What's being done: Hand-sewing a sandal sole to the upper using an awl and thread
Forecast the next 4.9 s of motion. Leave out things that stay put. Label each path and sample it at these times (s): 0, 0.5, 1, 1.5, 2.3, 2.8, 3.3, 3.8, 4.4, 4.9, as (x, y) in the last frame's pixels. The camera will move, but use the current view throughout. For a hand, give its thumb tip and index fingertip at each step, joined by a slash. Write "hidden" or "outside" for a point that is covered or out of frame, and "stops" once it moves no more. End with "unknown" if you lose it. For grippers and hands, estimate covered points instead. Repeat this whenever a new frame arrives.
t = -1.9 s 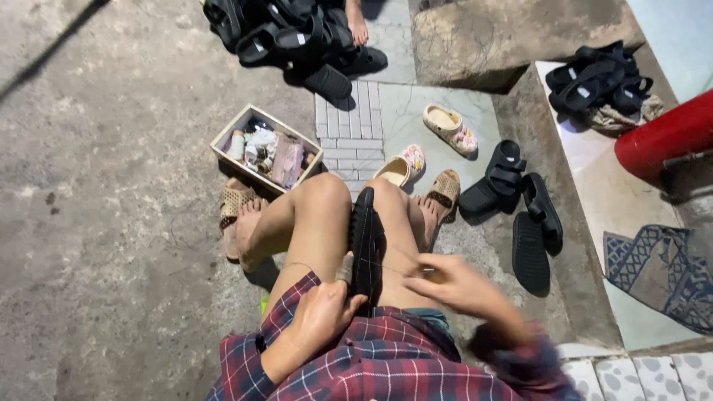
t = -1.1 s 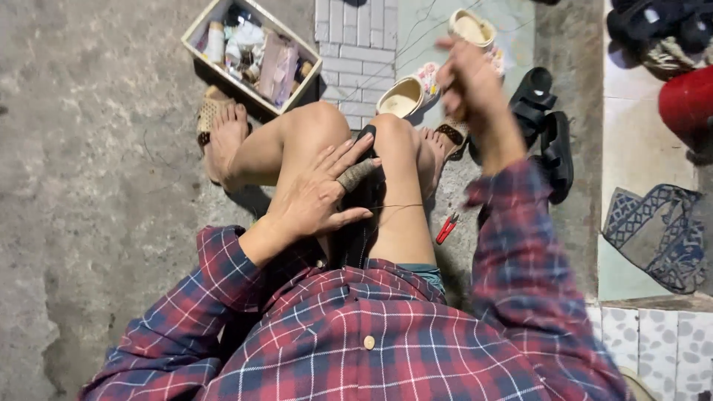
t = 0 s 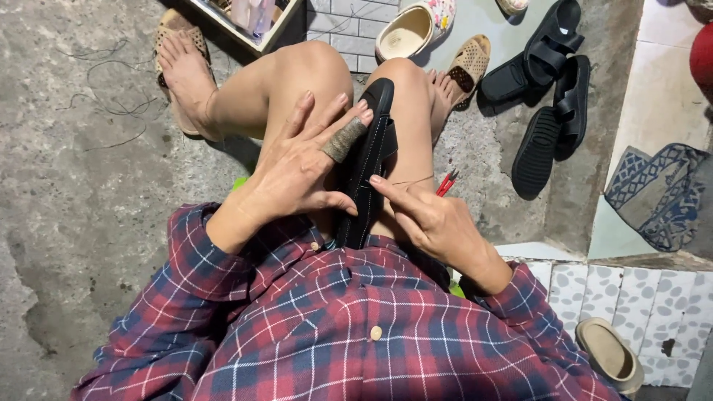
wooden-handled sewing awl: (392, 196) (392, 195) (388, 192) (383, 185) (393, 193) (396, 193) (452, 213) (418, 204) (388, 202) (665, 251)
thin dark sewing thread: (412, 182) (412, 182) (412, 182) (386, 190) (343, 205) (356, 179) (391, 191) (394, 184) (365, 192) (377, 194)
left hand: (358, 220)/(368, 112) (357, 219)/(368, 111) (357, 215)/(370, 112) (358, 209)/(359, 123) (311, 231)/(311, 231) (346, 186)/(329, 194) (346, 181)/(317, 194) (366, 186)/(378, 178) (337, 196)/(326, 209) (313, 201)/(304, 204)
right hand: (396, 209)/(371, 180) (396, 209)/(367, 180) (398, 205)/(371, 175) (382, 196)/(364, 172) (388, 203)/(367, 186) (392, 204)/(373, 186) (458, 224)/(429, 196) (426, 218)/(410, 201) (394, 210)/(385, 203) (653, 280)/(673, 246)

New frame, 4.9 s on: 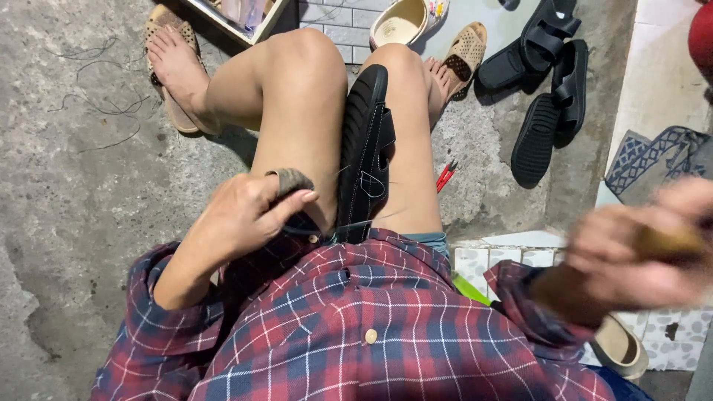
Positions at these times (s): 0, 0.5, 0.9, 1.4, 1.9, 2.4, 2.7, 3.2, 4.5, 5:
wooden-handled sewing awl: (663, 243) (394, 204) (407, 199) (411, 185) (395, 198) (386, 194) (414, 202) (381, 176) (395, 192) (399, 217)
thin dark sewing thread: (371, 187) (362, 186) (363, 190) (370, 191) (320, 145) (262, 119) (262, 119) (262, 119) (350, 180) (371, 187)
left hand: (305, 196)/(296, 199) (313, 123)/(326, 145) (368, 60)/(370, 99) outside/(399, 12) (265, 32)/outside (345, 209)/(368, 106) (356, 206)/(373, 104) (356, 198)/(363, 99) (337, 182)/(326, 173) (318, 159)/(299, 162)
right hand: (649, 272)/(671, 239) (365, 208)/(369, 198) (375, 209)/(372, 201) (382, 199)/(378, 195) (397, 208)/(378, 175) (400, 205)/(372, 173) (394, 207)/(373, 170) (381, 191)/(363, 168) (404, 205)/(381, 186) (414, 230)/(393, 213)

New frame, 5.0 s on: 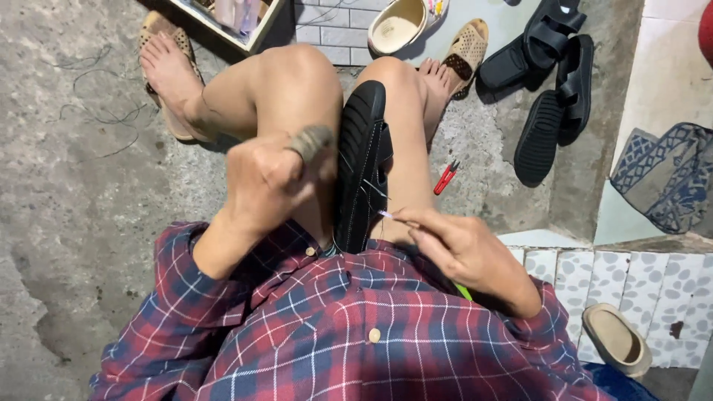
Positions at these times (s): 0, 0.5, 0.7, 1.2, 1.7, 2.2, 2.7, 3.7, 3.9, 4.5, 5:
wooden-handled sewing awl: (403, 221) (405, 195) (414, 189) (387, 200) (439, 198) (394, 206) (390, 185) (391, 192) (394, 195) (388, 177) (396, 182)
thin dark sewing thread: (374, 192) (380, 186) (376, 180) (361, 187) (356, 188) (344, 189) (355, 177) (390, 164) (390, 164) (390, 164) (342, 194)
left hand: (321, 163)/(302, 168) (362, 191)/(340, 210) (366, 201)/(343, 214) (336, 204)/(318, 214) (310, 210)/(287, 218) (316, 63)/(338, 99) outside (346, 209)/(365, 97) (354, 208)/(358, 109) (340, 190)/(335, 125) (331, 216)/(328, 205)
right hand: (419, 234)/(396, 216) (414, 205)/(401, 195) (419, 202)/(409, 191) (403, 210)/(387, 198) (415, 199)/(420, 164) (373, 209)/(369, 200) (367, 187)/(366, 179) (402, 203)/(372, 170) (399, 206)/(373, 174) (386, 192)/(368, 168) (387, 193)/(369, 176)

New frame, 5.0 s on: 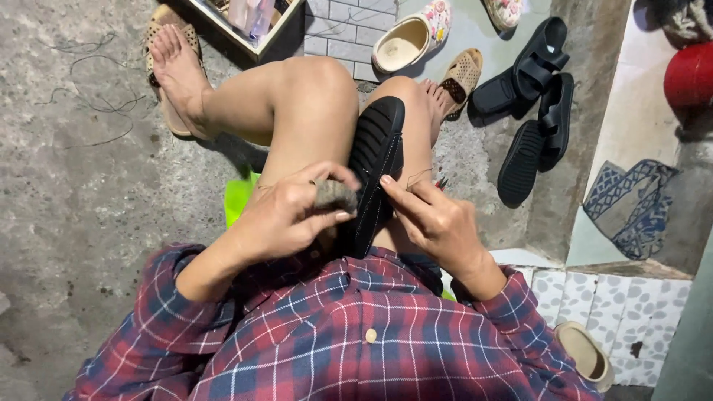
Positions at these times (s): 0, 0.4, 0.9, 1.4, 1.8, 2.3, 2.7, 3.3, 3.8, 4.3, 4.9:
wooden-handled sewing awl: (405, 192) (407, 195) (416, 202) (430, 225) (429, 206) (410, 204) (408, 204) (633, 260) (409, 205) (408, 192) (401, 196)
thin dark sewing thread: (359, 198) (363, 178) (373, 180) (403, 193) (411, 186) (399, 189) (394, 191) (407, 187) (374, 193) (372, 197) (326, 138)
left hand: (345, 219)/(343, 209) (350, 182)/(338, 183) (370, 174)/(338, 176) (342, 151)/(325, 155) (393, 192)/(366, 201) (380, 199)/(371, 200) (367, 206)/(353, 210) (330, 193)/(295, 204) (336, 133)/(350, 151) outside/(380, 27) (293, 70)/(283, 31)
right hand: (397, 201)/(381, 184) (397, 203)/(379, 184) (433, 219)/(404, 191) (444, 239)/(417, 218) (437, 221)/(422, 202) (417, 213)/(404, 200) (414, 213)/(403, 203) (645, 268)/(636, 241) (385, 209)/(384, 206) (380, 203)/(382, 202) (410, 215)/(388, 180)

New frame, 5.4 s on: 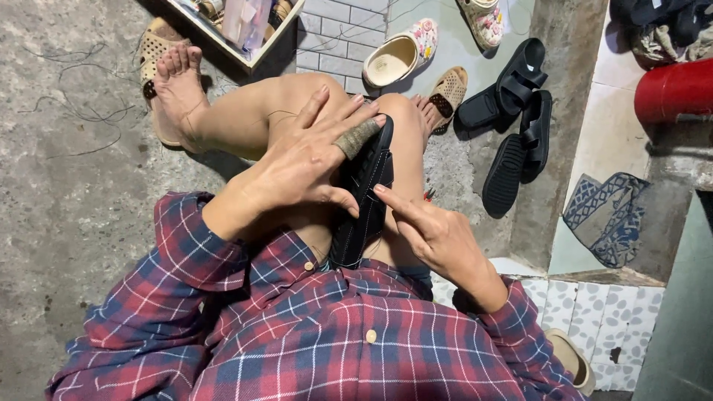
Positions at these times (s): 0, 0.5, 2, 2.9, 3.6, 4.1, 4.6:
wooden-handled sewing awl: (396, 206) (408, 206) (403, 206) (430, 210) (404, 211) (543, 214) (401, 211)
thin dark sewing thread: (283, 114) (283, 114) (360, 190) (395, 187) (382, 198) (385, 199) (373, 198)
left hand: (350, 218)/(328, 174) (365, 217)/(332, 177) (359, 202)/(352, 187) (383, 214)/(359, 221) (365, 214)/(335, 227) (340, 197)/(310, 189) (338, 153)/(355, 172)
right hand: (404, 221)/(379, 190) (400, 220)/(382, 188) (398, 214)/(380, 192) (433, 225)/(420, 206) (410, 221)/(402, 209) (518, 224)/(547, 184) (380, 211)/(380, 206)

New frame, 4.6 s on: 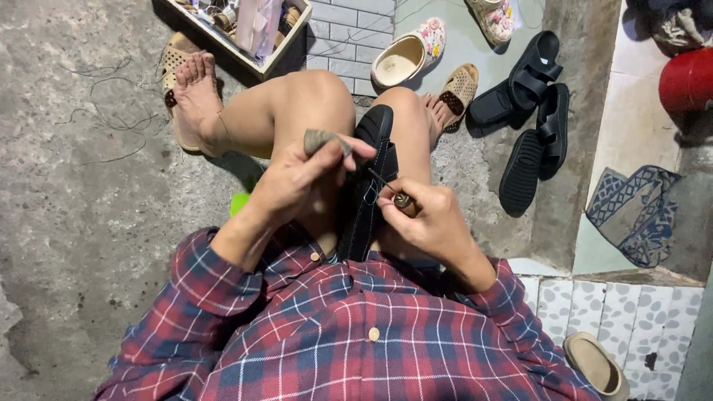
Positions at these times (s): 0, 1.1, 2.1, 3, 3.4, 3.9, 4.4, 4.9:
wooden-handled sewing awl: (402, 200) (408, 189) (413, 196) (402, 185) (405, 188) (404, 190) (420, 217) (421, 201)
thin dark sewing thread: (373, 187) (324, 134) (235, 123) (235, 123) (358, 195) (361, 177) (387, 188) (403, 186)
left hand: (337, 143)/(355, 162) (258, 58)/(237, 51) (371, 206)/(377, 114) (361, 188)/(351, 141) (353, 211)/(369, 191) (356, 191)/(346, 180) (332, 157)/(311, 164) (385, 198)/(359, 209)
right hand: (382, 201)/(381, 196) (409, 200)/(394, 167) (412, 204)/(389, 169) (401, 195)/(384, 173) (402, 193)/(385, 177) (403, 200)/(382, 179) (436, 231)/(409, 206) (425, 212)/(411, 197)

